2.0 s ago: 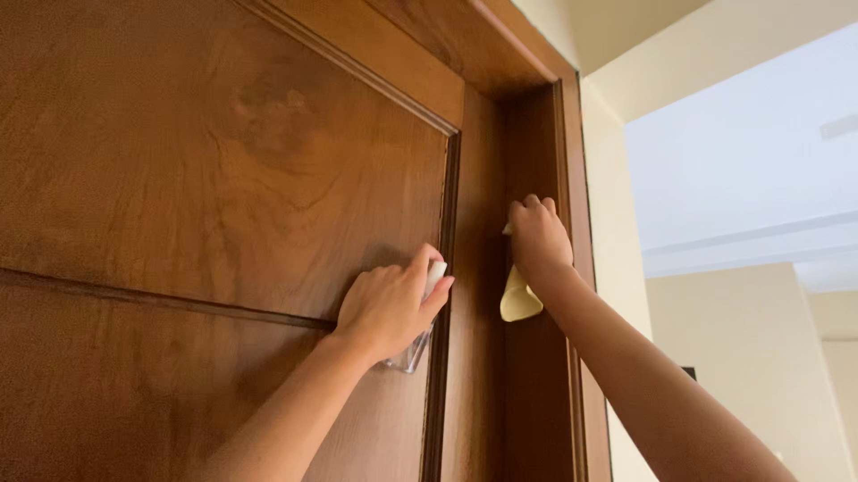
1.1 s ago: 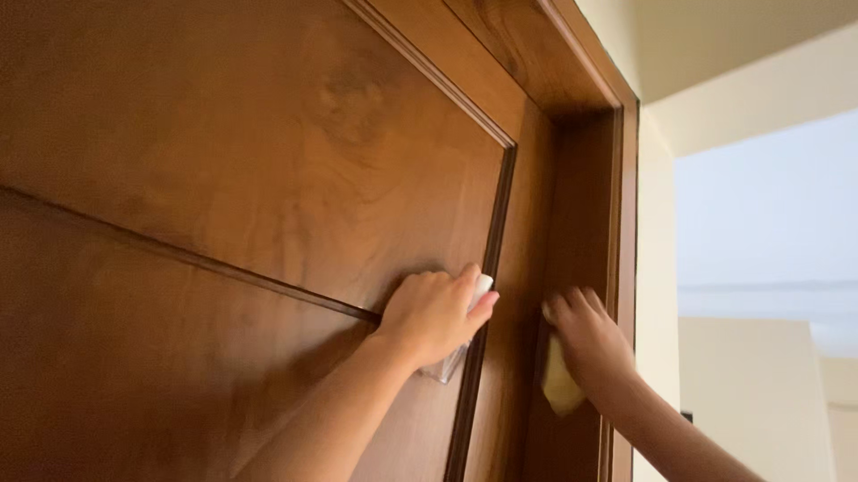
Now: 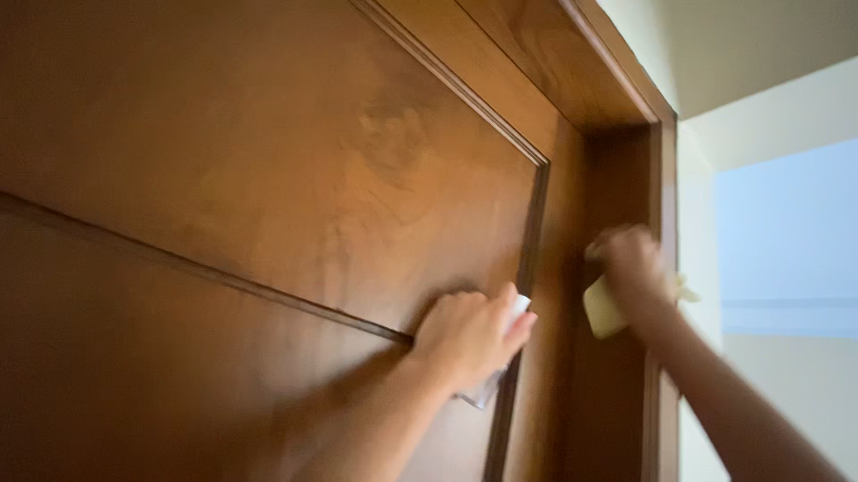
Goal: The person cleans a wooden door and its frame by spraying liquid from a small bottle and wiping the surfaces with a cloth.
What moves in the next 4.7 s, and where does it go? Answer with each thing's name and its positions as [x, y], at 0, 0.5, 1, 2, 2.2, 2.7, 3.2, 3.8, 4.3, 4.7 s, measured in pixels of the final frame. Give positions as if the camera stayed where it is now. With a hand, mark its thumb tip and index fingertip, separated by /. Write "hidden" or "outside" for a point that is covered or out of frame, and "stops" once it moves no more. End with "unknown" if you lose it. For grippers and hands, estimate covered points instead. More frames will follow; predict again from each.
small clear spray bottle: [497, 353] [485, 351] [425, 418] [380, 472] outside outside outside outside outside outside
yellow cleaning cloth: [610, 297] [605, 314] [606, 341] outside [590, 448] outside outside outside outside outside
left hand: [530, 318]/[502, 306] [520, 316]/[491, 307] [464, 380]/[437, 359] [427, 424]/[396, 410] [438, 435]/[409, 422] [445, 446]/[416, 429] outside outside outside outside
right hand: [609, 253]/[592, 249] [619, 278]/[601, 265] [619, 299]/[605, 287] [573, 461]/[555, 430] [617, 394]/[595, 390] outside/[568, 475] outside outside outside outside

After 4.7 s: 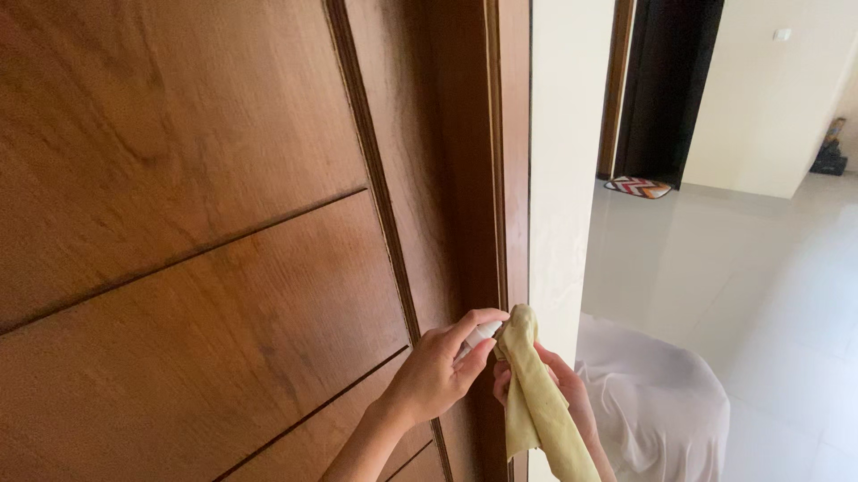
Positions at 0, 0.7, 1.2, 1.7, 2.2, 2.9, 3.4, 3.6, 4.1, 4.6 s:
small clear spray bottle: [465, 348] [451, 268] outside outside outside outside outside outside outside outside
yellow cleaning cloth: [536, 395] [594, 318] [596, 43] outside outside outside outside outside outside outside
left hand: [493, 341]/[503, 318] [485, 268]/[481, 238] outside outside outside outside outside outside outside outside
right hand: [537, 342]/[514, 337] [608, 292]/[576, 279] outside outside outside outside outside outside outside outside

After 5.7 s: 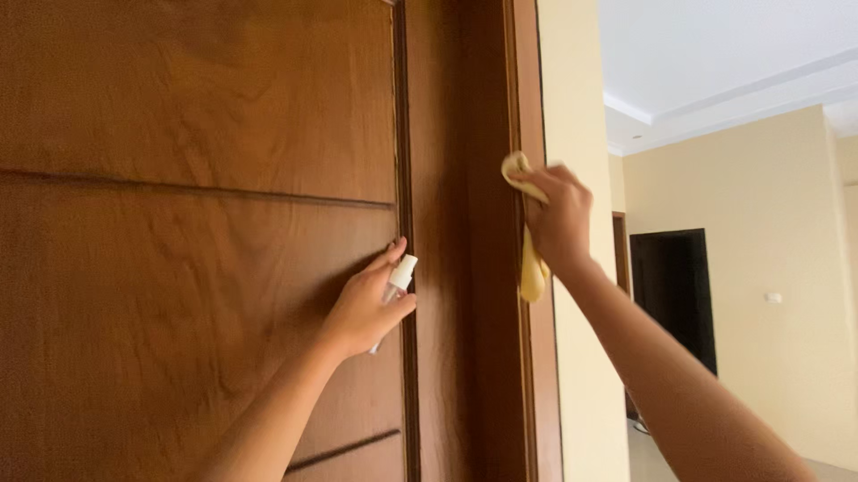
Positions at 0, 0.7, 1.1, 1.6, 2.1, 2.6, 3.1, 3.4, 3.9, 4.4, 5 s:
small clear spray bottle: [391, 297] [406, 315] [405, 314] [410, 312] [406, 306] [395, 311] [386, 387] outside outside outside outside
yellow cleaning cloth: [530, 230] [552, 290] [546, 263] [545, 274] [544, 311] [535, 325] [575, 438] outside outside outside outside
left hand: [411, 296]/[401, 251] [425, 317]/[410, 314] [426, 311]/[419, 279] [427, 311]/[416, 308] [426, 305]/[408, 308] [413, 310]/[404, 269] [415, 381]/[408, 351] outside outside outside outside
right hand: [532, 184]/[514, 175] [549, 254]/[534, 232] [546, 220]/[536, 207] [544, 230]/[533, 219] [547, 266]/[534, 257] [538, 285]/[530, 271] [561, 369]/[555, 354] outside outside outside outside

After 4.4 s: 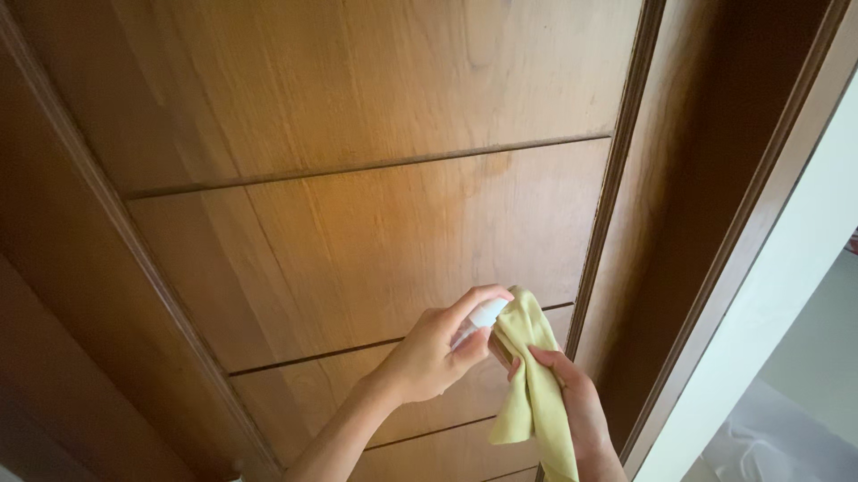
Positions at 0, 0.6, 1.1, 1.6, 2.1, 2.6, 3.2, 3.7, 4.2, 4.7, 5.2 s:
small clear spray bottle: [469, 329] [450, 359] [425, 363] [165, 350] [68, 342] outside outside outside outside outside outside
yellow cleaning cloth: [532, 379] [516, 397] [488, 399] [436, 343] [267, 244] [281, 230] [254, 205] [283, 254] [246, 286] [199, 226] [247, 228]
left hand: [489, 335]/[508, 296] [471, 364]/[491, 318] [450, 366]/[460, 329] [199, 332]/[179, 318] [114, 325]/[88, 332] [11, 331]/outside outside [9, 323]/outside outside outside outside
right hand: [540, 349]/[520, 348] [522, 365]/[503, 380] [498, 378]/[480, 382] [438, 318]/[443, 293] [260, 271]/[237, 243] [287, 250]/[250, 239] [264, 230]/[238, 214] [287, 271]/[262, 261] [259, 314]/[224, 301] [204, 249]/[161, 237] [252, 252]/[221, 237]

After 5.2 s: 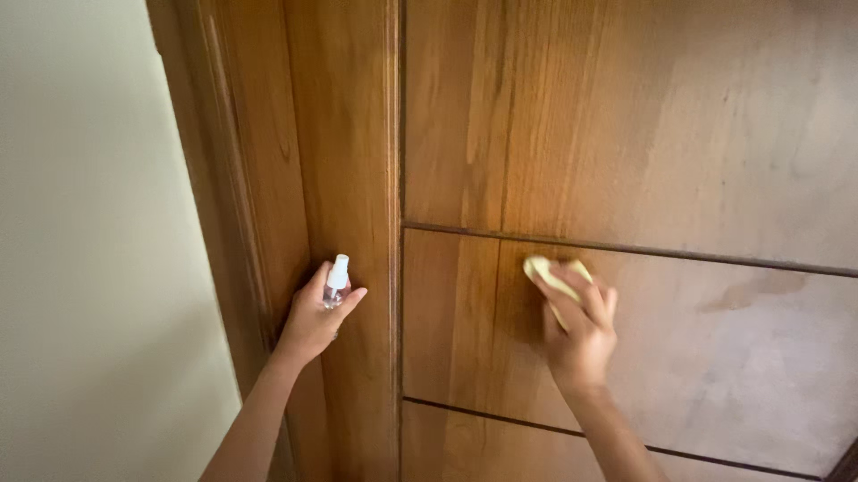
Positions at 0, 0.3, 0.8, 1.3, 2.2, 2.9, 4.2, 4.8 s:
yellow cleaning cloth: [559, 280] [492, 294] [502, 247] [532, 258] [457, 281] [460, 265] [475, 270] [461, 268]
right hand: [551, 301]/[538, 282] [487, 312]/[472, 302] [490, 275]/[476, 258] [522, 276]/[512, 255] [456, 279]/[458, 264] [455, 253]/[454, 250] [487, 251]/[472, 234] [475, 256]/[465, 238]

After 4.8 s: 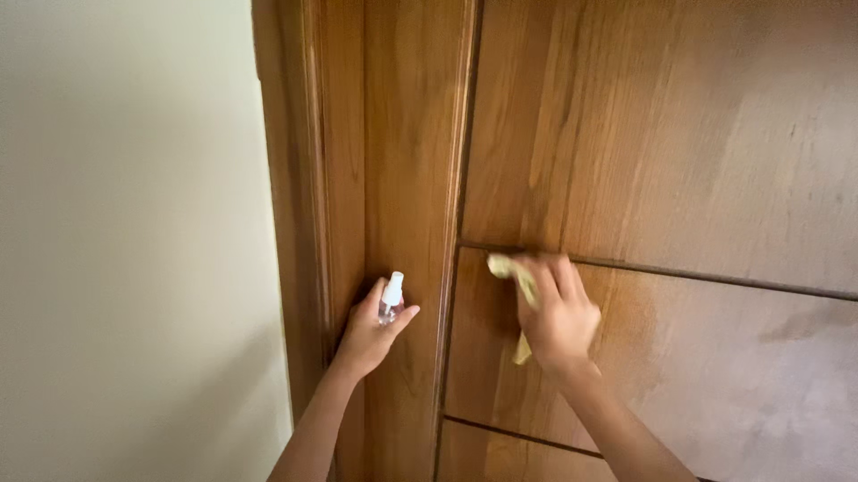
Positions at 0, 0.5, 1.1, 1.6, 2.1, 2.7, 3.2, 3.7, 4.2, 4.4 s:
yellow cleaning cloth: [517, 291] [501, 328] [487, 342] [461, 323] [482, 325] [477, 332] [501, 314] [509, 361] [483, 365] [519, 328]
left hand: [417, 308]/[401, 307] [418, 313]/[403, 311] [416, 317]/[399, 318] [415, 320]/[399, 320] [420, 323]/[406, 319] [418, 323]/[401, 323] [414, 324]/[398, 323] [417, 321]/[404, 318] [414, 326]/[400, 326] [416, 324]/[401, 325]
right hand: [532, 280]/[523, 262] [515, 332]/[491, 316] [525, 361]/[483, 338] [482, 328]/[464, 308] [489, 302]/[478, 291] [475, 316]/[466, 302] [509, 309]/[500, 296] [523, 346]/[504, 334] [502, 371]/[479, 353] [523, 307]/[528, 297]

